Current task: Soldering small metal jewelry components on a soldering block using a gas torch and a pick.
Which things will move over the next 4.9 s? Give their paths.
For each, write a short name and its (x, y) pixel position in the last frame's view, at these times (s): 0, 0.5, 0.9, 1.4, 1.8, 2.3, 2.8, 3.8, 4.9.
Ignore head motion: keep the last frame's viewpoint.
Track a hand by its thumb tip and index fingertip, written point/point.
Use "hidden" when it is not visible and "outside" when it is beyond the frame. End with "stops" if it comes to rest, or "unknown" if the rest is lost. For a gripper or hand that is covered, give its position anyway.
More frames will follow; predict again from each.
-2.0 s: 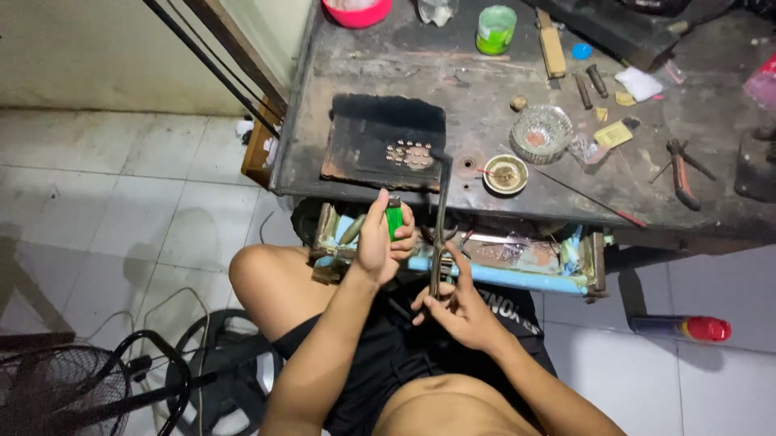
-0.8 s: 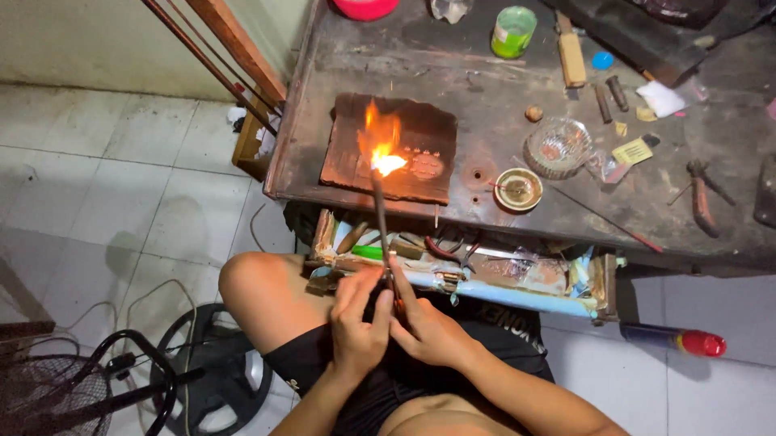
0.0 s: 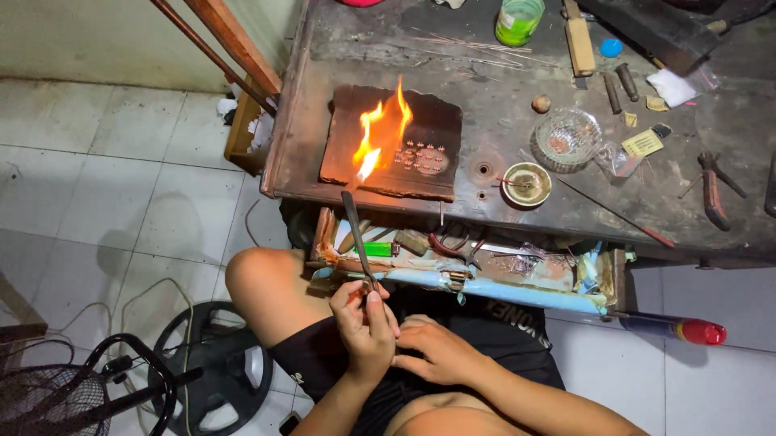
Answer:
gas torch: (363, 257) (363, 255) (370, 256) (376, 253) (371, 256) (376, 256) (373, 252) (363, 251) (336, 259)
light blue drawer: (466, 264) (466, 264) (466, 264) (466, 264) (466, 264) (466, 264) (463, 263) (454, 265) (464, 293)
left hand: (375, 297)/(365, 287) (375, 296)/(368, 288) (381, 298)/(374, 291) (386, 298)/(381, 290) (380, 302)/(375, 291) (381, 298)/(379, 290) (376, 292)/(372, 285) (366, 290)/(363, 283) (331, 294)/(325, 283)
right hand: (387, 363)/(390, 357) (400, 372)/(396, 348) (479, 276)/(481, 262) (487, 242)/(489, 236) (487, 242)/(490, 236) (491, 243)/(493, 240) (481, 275)/(481, 268) (509, 304)/(516, 290) (456, 349)/(456, 334)

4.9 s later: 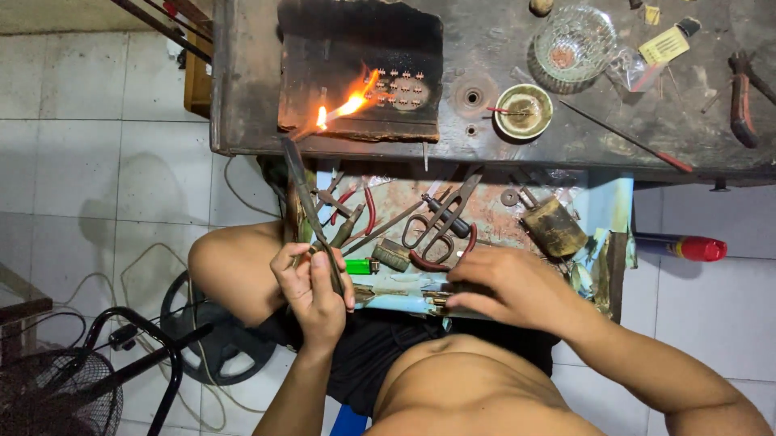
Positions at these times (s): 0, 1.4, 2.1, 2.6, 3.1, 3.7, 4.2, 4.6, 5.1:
gas torch: (313, 220) (234, 151) (237, 154) (238, 152) (219, 154) (228, 180) (226, 193) (237, 179) (227, 176)
light blue drawer: (458, 240) (449, 246) (450, 247) (455, 249) (463, 266) stops
dark wooden cylinder block: (554, 228) (554, 228) (554, 228) (554, 228) (554, 228) (554, 228) (559, 270) (569, 243) (521, 299)
left hand: (312, 258)/(305, 247) (230, 185)/(216, 181) (232, 192)/(222, 185) (231, 189)/(220, 179) (212, 190)/(201, 184) (218, 218)/(212, 210) (219, 230)/(206, 230) (230, 216)/(218, 213) (222, 217)/(209, 214)
right hand: (451, 302)/(450, 286) (430, 322)/(431, 291) (425, 325)/(432, 289) (428, 320)/(443, 302) (429, 377)/(447, 354) (383, 244)/(369, 208) (542, 226)/(544, 202) (568, 270)/(576, 211) (542, 326)/(509, 270)

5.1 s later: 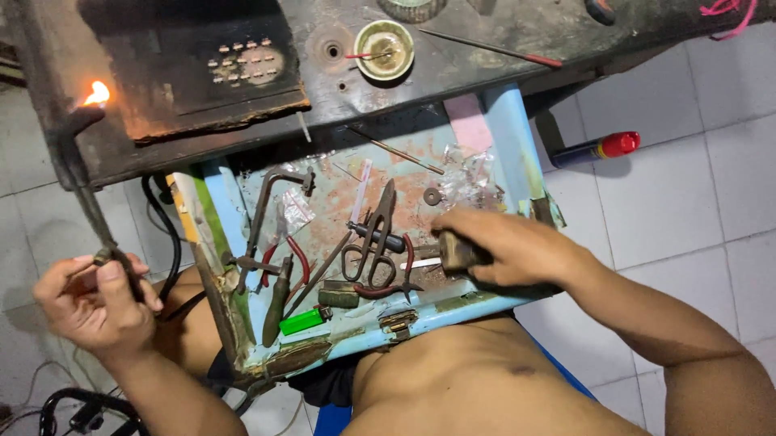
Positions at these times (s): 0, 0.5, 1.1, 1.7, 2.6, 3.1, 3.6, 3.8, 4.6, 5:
gas torch: (96, 220) (109, 214) (108, 210) (123, 200) (140, 211) (135, 215) (130, 215) (136, 210) (138, 204) (147, 191)
dark wooden cylinder block: (461, 248) hidden hidden hidden hidden hidden hidden (453, 207) stops
jeweler's saw frame: (263, 203) (263, 203) (263, 203) (263, 203) (276, 224) (279, 248) (312, 215) stops
left hand: (107, 266)/(89, 267) (114, 256)/(95, 253) (119, 257)/(103, 250) (130, 251)/(115, 242) (143, 253)/(128, 246) (141, 257)/(126, 250) (133, 256)/(118, 249) (137, 253)/(123, 248) (142, 246)/(126, 242) (151, 236)/(135, 231)
right hand: (478, 268)/(433, 224) (285, 223)/(255, 180) (264, 166)/(275, 169) (307, 116)/(314, 119) (313, 202)/(296, 188) (301, 243)/(276, 211) (291, 182)/(289, 162) (369, 144)/(384, 145) (431, 189)/(418, 161) (372, 364)/(336, 303)

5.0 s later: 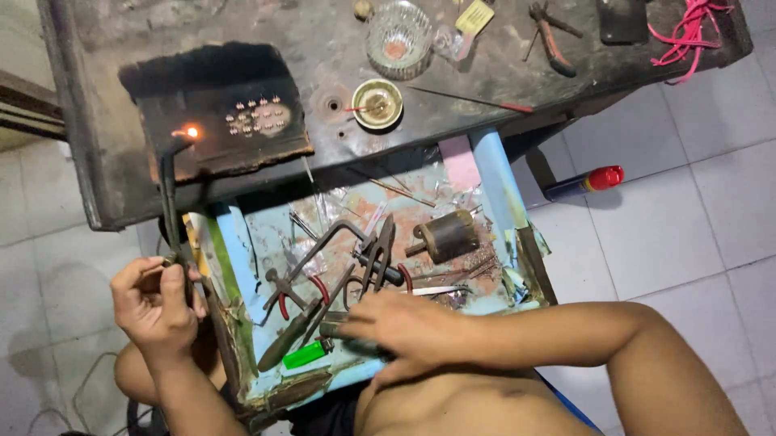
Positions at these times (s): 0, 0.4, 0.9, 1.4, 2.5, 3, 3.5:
gas torch: (171, 229) (154, 240) (142, 260) (151, 259) (94, 273) (3, 147) hidden
light blue drawer: (370, 269) (371, 275) (368, 251) (368, 246) (368, 246) (369, 247) (375, 256)
dark wooden cylinder block: (450, 236) (450, 236) (450, 236) (442, 206) (452, 229) stops
metal shears: (377, 263) (377, 263) (377, 263) (377, 263) (397, 233) (408, 252) (408, 252)
left hand: (172, 269)/(158, 265) (159, 279)/(142, 275) (154, 300)/(136, 303) (161, 293)/(149, 296) (118, 305)/(109, 303) (15, 181)/(4, 166) (66, 143)/(62, 158)
right hand: (376, 390)/(340, 330) (366, 389)/(318, 355) (352, 339)/(324, 312) (452, 225)/(442, 180) (383, 291)/(375, 276) (492, 226)/(499, 213) (491, 222)/(521, 183)

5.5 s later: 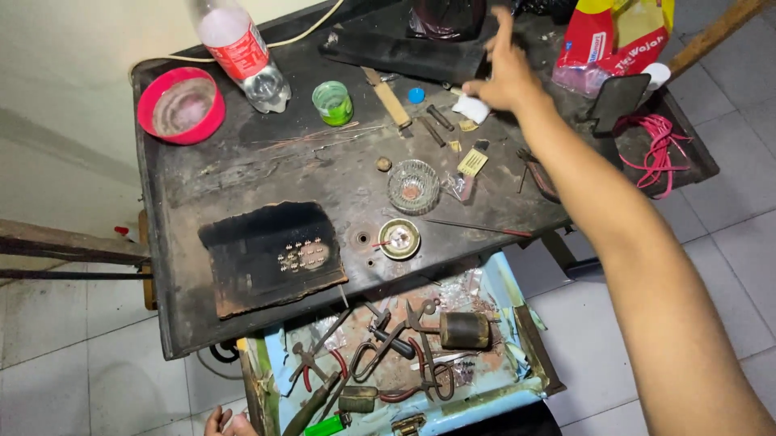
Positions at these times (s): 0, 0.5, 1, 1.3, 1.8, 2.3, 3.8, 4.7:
light blue drawer: (394, 357) (394, 357) (390, 356) (394, 354) (406, 356) (402, 336) (395, 349) (395, 349)
pink paper packet: (475, 258) (475, 258) (475, 258) (475, 258) (475, 258) (475, 258) (468, 259) (434, 294)
right hand: (464, 87)/(492, 19) (468, 45)/(496, 31) unknown

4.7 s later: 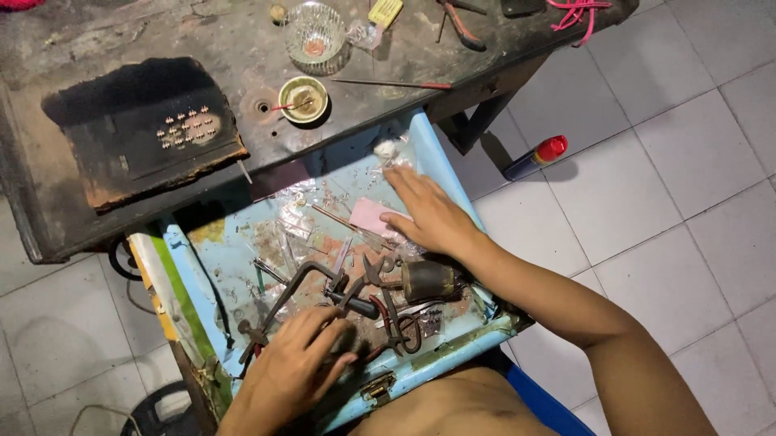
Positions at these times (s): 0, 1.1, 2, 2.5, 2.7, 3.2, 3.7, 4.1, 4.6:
dark wooden cylinder block: (429, 281) (354, 220) (188, 359) (131, 419) (162, 414) (151, 417) (178, 408) (267, 355) (373, 321)
metal shears: (388, 309) (388, 309) (388, 309) (362, 272) (383, 290) (401, 267) (408, 284) stops
red-handled cutters: (382, 339) (382, 339) (382, 339) (382, 339) (379, 346) (392, 325) (408, 301) stops
silver tweezers: (410, 311) (485, 241) (412, 249) (407, 255) stops
small grey-green block: (323, 366) (323, 366) (323, 366) (323, 366) (323, 366) (323, 366) (323, 366) (331, 364) (481, 234)
left hand: (355, 358)/(349, 323) (359, 248)/(348, 204) (215, 363)/(169, 341) (163, 410)/(94, 420) (187, 411)/(131, 411) (179, 410)/(122, 418) (208, 404)/(154, 403) (290, 362)/(249, 340) (385, 343)/(361, 305)
right hand: (383, 219)/(385, 172) (471, 247)/(470, 215) (445, 252)/(427, 216) (354, 332)/(325, 308) (378, 321)/(356, 310) (385, 334)/(364, 312) (346, 353)/(338, 345) (355, 360)/(341, 350) (485, 251)/(480, 250)

